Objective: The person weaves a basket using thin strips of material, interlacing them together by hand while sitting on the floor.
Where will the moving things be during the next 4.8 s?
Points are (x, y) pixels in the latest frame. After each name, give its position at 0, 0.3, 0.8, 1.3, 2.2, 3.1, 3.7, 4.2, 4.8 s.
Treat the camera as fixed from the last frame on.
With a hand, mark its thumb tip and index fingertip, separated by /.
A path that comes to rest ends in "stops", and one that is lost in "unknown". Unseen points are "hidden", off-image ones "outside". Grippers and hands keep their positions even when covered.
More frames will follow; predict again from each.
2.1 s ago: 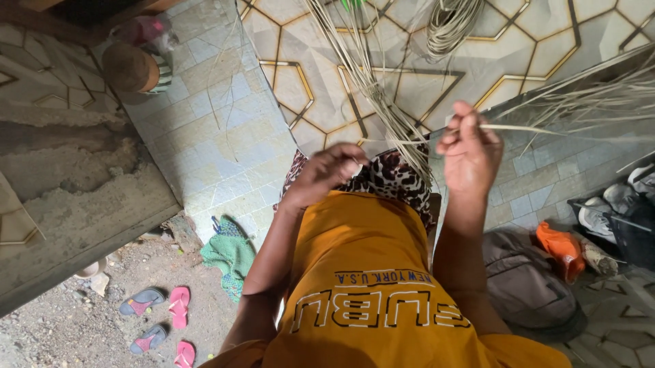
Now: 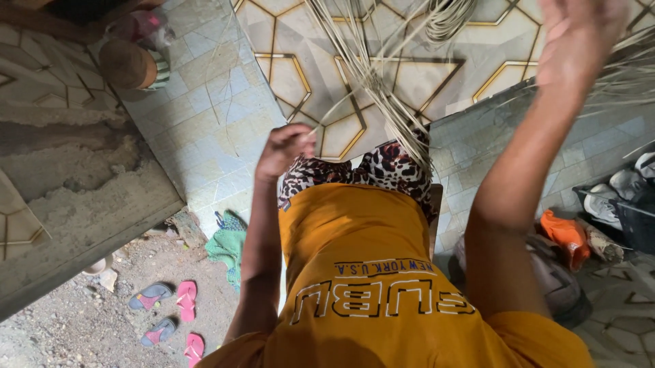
looped hank of pale strips: (448, 15) (448, 15) (448, 15) (448, 15) (454, 14) (460, 35) (456, 43) (446, 11) (446, 11)
single thin pale strip: (363, 85) (409, 86) (416, 52) outside hidden hidden hidden hidden hidden
left hand: (308, 142)/(313, 137) (384, 108)/(393, 100) (402, 70)/(405, 42) outside (440, 1)/outside (454, 10)/(459, 3) (457, 11)/(463, 12) (390, 58)/(398, 66) (347, 99)/(350, 99)
right hand: outside (401, 107)/(399, 101) (419, 63)/(418, 57) outside outside outside unknown

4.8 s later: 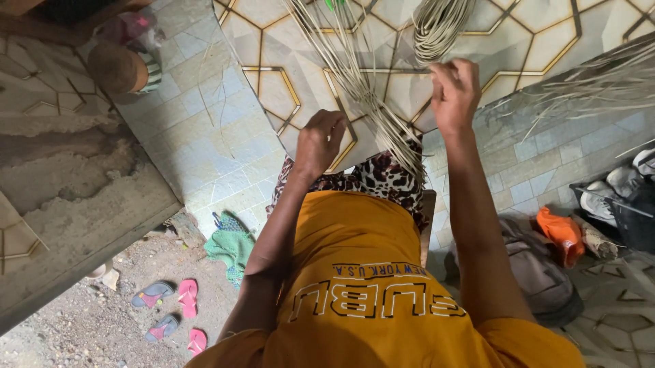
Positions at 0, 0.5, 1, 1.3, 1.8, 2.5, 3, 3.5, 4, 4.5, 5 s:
partly woven bundle of pale strips: (370, 104) (370, 104) (362, 113) (367, 109) (367, 110) (370, 106) (381, 94) stops
looped hank of pale strips: (440, 28) (440, 28) (444, 37) (448, 35) (451, 18) (454, 7) stops
single thin pale strip: hidden hidden hidden hidden hidden hidden (434, 70) (436, 69) (400, 97) (381, 129) (363, 109)
left hand: (343, 119)/(346, 119) (365, 102)/(358, 105) (348, 110)/(342, 120) (346, 111)/(345, 115) (344, 110)/(343, 116) (352, 104)/(353, 104) (435, 30)/(433, 42) (442, 32)/(436, 32) (400, 117)/(399, 121) (273, 202)/(272, 202) (289, 211)/(288, 207)
right hand: (437, 69)/(433, 65) (434, 73)/(431, 73) (439, 72)/(432, 72) (432, 70)/(435, 65) (433, 43)/(439, 40) (446, 32)/(446, 31) (449, 71)/(449, 70) (447, 68)/(447, 67) (405, 95)/(398, 94) (438, 90)/(435, 88) (335, 171)/(328, 157)

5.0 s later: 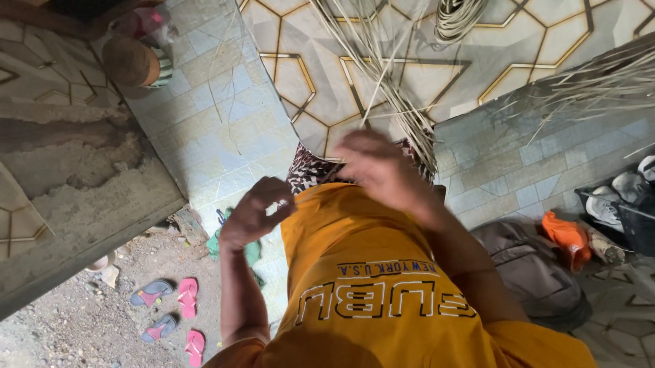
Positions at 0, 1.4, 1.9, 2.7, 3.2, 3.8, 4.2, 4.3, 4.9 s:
partly woven bundle of pale strips: (389, 90) (353, 98) (356, 98) (360, 102) (359, 101) (355, 98) stops
single thin pale strip: (370, 107) (355, 98) (355, 96) (381, 91) (384, 78) (348, 94) stops
left hand: (297, 209)/(296, 205) (340, 103)/(344, 109) (346, 103)/(349, 106) (346, 105)/(351, 111) (348, 106)/(350, 111) (350, 103)/(353, 103) stops
right hand: (344, 167)/(337, 153) (363, 91)/(364, 91) (366, 89)/(369, 90) (411, 77)/(414, 85) (454, 47)/(439, 37) (349, 91)/(347, 93) stops

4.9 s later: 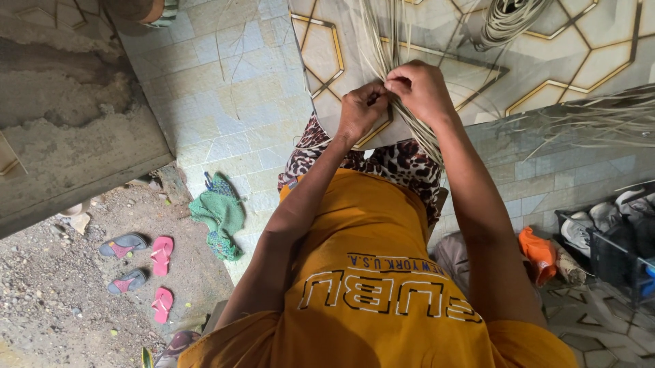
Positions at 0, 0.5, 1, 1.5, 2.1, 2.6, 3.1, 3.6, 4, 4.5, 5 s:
right hand: (386, 86)/(386, 83) (395, 83)/(392, 85) (396, 82)/(388, 82) (383, 94)/(385, 94) (396, 112)/(398, 105) (398, 106)/(401, 99) (397, 108)/(397, 100) (395, 96)/(392, 96) (402, 86)/(396, 84) (398, 109)/(399, 102) (400, 105)/(405, 97)

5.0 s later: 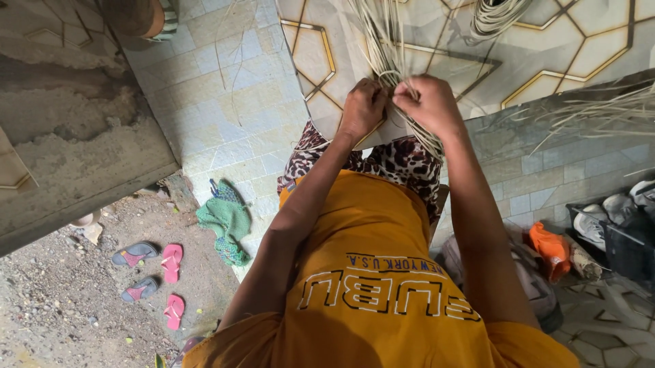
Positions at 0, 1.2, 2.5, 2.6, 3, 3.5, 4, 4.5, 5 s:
right hand: (394, 99)/(399, 91) (400, 84)/(393, 79) (397, 104)/(405, 110) (398, 103)/(408, 113) (399, 99)/(404, 107) (396, 89)/(393, 84) (399, 85)/(398, 77) (401, 105)/(404, 95) (404, 100)/(406, 101)

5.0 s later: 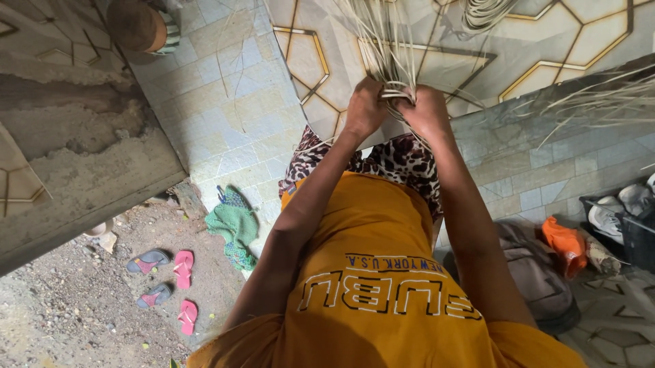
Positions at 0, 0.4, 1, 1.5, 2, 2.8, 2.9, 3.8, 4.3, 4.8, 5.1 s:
right hand: (398, 103)/(400, 103) (391, 100)/(407, 109) (396, 91)/(393, 80) (396, 91)/(396, 81) (399, 101)/(400, 91) (397, 101)/(408, 110) (396, 97)/(406, 105) (405, 91)/(402, 76) (410, 90)/(411, 83) (415, 91)/(417, 86) (411, 92)/(408, 85)

